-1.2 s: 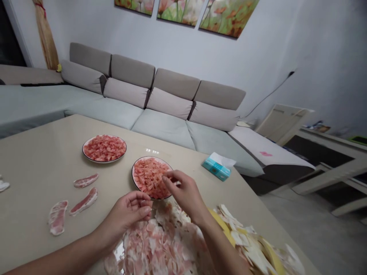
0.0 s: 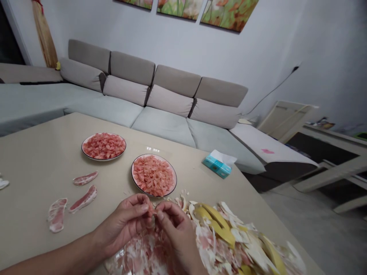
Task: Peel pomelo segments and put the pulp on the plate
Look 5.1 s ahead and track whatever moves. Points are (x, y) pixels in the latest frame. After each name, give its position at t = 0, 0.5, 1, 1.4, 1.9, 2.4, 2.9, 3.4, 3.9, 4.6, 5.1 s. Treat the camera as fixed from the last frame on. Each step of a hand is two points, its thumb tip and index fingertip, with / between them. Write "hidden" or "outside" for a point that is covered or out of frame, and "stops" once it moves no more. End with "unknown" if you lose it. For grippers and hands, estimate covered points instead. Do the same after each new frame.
small pink pomelo piece: (151, 210) (153, 212) (153, 211) (149, 203) (153, 211) (153, 216) (149, 220) (135, 200) (155, 212) (146, 222) (138, 212)
left hand: (150, 207)/(148, 205) (152, 211)/(151, 206) (151, 211)/(150, 205) (148, 203)/(148, 199) (153, 211)/(155, 206) (152, 217)/(156, 219) (144, 219)/(147, 223) (140, 204)/(141, 205) (152, 214)/(157, 212) (145, 222)/(148, 225) (147, 214)/(147, 223)
right hand: (156, 211)/(157, 215) (155, 212)/(154, 212) (160, 213)/(157, 213) (166, 207)/(163, 208) (156, 213)/(156, 213) (156, 216)/(155, 215) (152, 221)/(150, 224) (154, 218)/(154, 225) (157, 215)/(155, 218) (154, 223)/(149, 226) (158, 213)/(157, 209)

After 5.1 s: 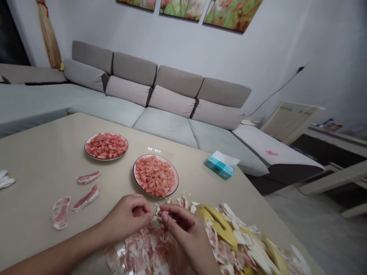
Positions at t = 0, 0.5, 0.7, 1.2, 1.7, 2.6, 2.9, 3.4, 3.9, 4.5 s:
small pink pomelo piece: (140, 212) (142, 214) (145, 203) (156, 215) (159, 217) (156, 213) (155, 211) (157, 211) (153, 214) (155, 217)
left hand: (149, 214)/(149, 223) (154, 216)/(154, 223) (151, 201)/(155, 199) (158, 219)/(155, 210) (160, 221)/(156, 213) (157, 212)/(158, 207) (156, 211)/(158, 203) (155, 209)/(156, 204) (160, 222)/(158, 208) (160, 222)/(159, 212)
right hand: (161, 213)/(159, 209) (172, 169)/(162, 164) (173, 170)/(165, 168) (155, 221)/(157, 215) (160, 217)/(159, 216) (175, 205)/(169, 208) (172, 202)/(168, 200) (162, 209)/(157, 206) (161, 222)/(155, 223) (164, 222)/(159, 226)

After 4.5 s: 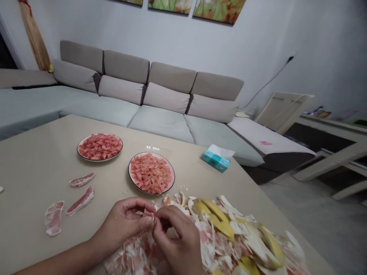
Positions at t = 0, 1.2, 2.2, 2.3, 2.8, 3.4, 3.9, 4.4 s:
small pink pomelo piece: (150, 215) (157, 213) (154, 216) (155, 219) (158, 211) (148, 220) (154, 217) (153, 215)
left hand: (154, 220)/(154, 210) (154, 214)/(152, 207) (156, 217)/(153, 213) (157, 219)/(153, 214) (155, 219)/(156, 207) (151, 226)/(152, 208) (154, 217)/(151, 213) (156, 216)/(154, 218)
right hand: (159, 220)/(153, 224) (169, 219)/(166, 224) (156, 218)/(155, 226) (159, 215)/(160, 224) (169, 213)/(166, 217) (150, 225)/(148, 220) (158, 214)/(155, 217) (155, 216)/(152, 217)

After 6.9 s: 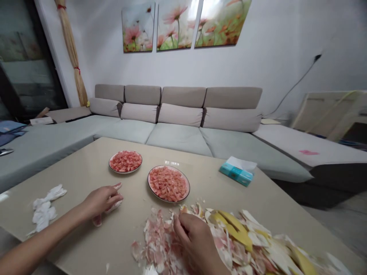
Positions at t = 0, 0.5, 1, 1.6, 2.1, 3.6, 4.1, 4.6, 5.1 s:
long pink pomelo segment with white membrane: (114, 205) (151, 210) (161, 214) (161, 218) (164, 223) (164, 223) (164, 222) (164, 220) (168, 228)
left hand: (121, 199)/(114, 204) (156, 211)/(162, 208) (165, 209)/(166, 208) (169, 213)/(166, 214) (170, 218)/(175, 214) (172, 224)/(168, 220) (171, 218)/(174, 212) (172, 220)/(173, 211) (175, 226)/(178, 221)
right hand: (176, 218)/(181, 236) (173, 219)/(169, 204) (170, 226)/(168, 218) (175, 227)/(169, 226) (182, 226)/(178, 228) (178, 226)/(173, 227) (196, 222)/(200, 237) (177, 223)/(171, 217) (183, 227)/(178, 229)

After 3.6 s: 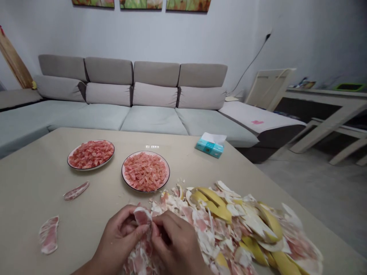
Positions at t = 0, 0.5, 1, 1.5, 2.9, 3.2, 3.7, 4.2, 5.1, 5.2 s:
long pink pomelo segment with white membrane: (143, 218) (143, 218) (143, 215) (148, 223) (145, 223) (144, 222) (143, 230) (146, 234) (141, 226) (141, 225)
left hand: (150, 225)/(145, 220) (147, 220)/(151, 208) (149, 221)/(150, 207) (152, 230)/(157, 218) (149, 226)/(156, 214) (149, 228)/(155, 213) (151, 235)/(158, 227) (146, 231)/(155, 237) (144, 223)/(148, 222) (143, 224)/(147, 221)
right hand: (158, 224)/(152, 228) (178, 216)/(184, 234) (155, 222)/(148, 217) (163, 224)/(157, 230) (163, 223)/(163, 232) (158, 219)/(153, 218) (156, 225)/(155, 231) (154, 228)/(164, 233) (152, 232)/(179, 252) (156, 229)/(175, 251)

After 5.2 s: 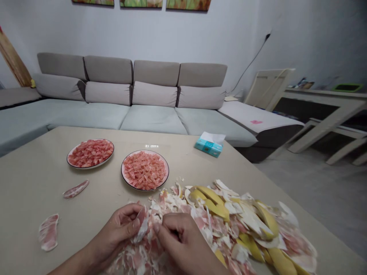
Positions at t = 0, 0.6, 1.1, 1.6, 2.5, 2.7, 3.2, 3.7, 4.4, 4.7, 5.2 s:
long pink pomelo segment with white membrane: (140, 222) (145, 226) (142, 220) (144, 217) (148, 227) (141, 217) (142, 217) (145, 211) (142, 216) (143, 217) (146, 224)
left hand: (143, 222)/(146, 218) (146, 231)/(145, 224) (142, 219)/(140, 217) (144, 218)/(148, 205) (150, 231)/(155, 224) (144, 221)/(143, 219) (140, 213)/(144, 204) (134, 205)/(147, 195) (142, 212)/(144, 195) (143, 215)/(145, 199) (147, 229)/(149, 209)
right hand: (155, 226)/(174, 248) (152, 229)/(149, 234) (151, 230)/(158, 235) (155, 217)/(149, 216) (154, 226)/(159, 231) (167, 222)/(168, 223) (153, 228)/(159, 236) (160, 214)/(171, 243) (154, 226)/(145, 223) (153, 229)/(144, 226) (158, 233)/(154, 238)

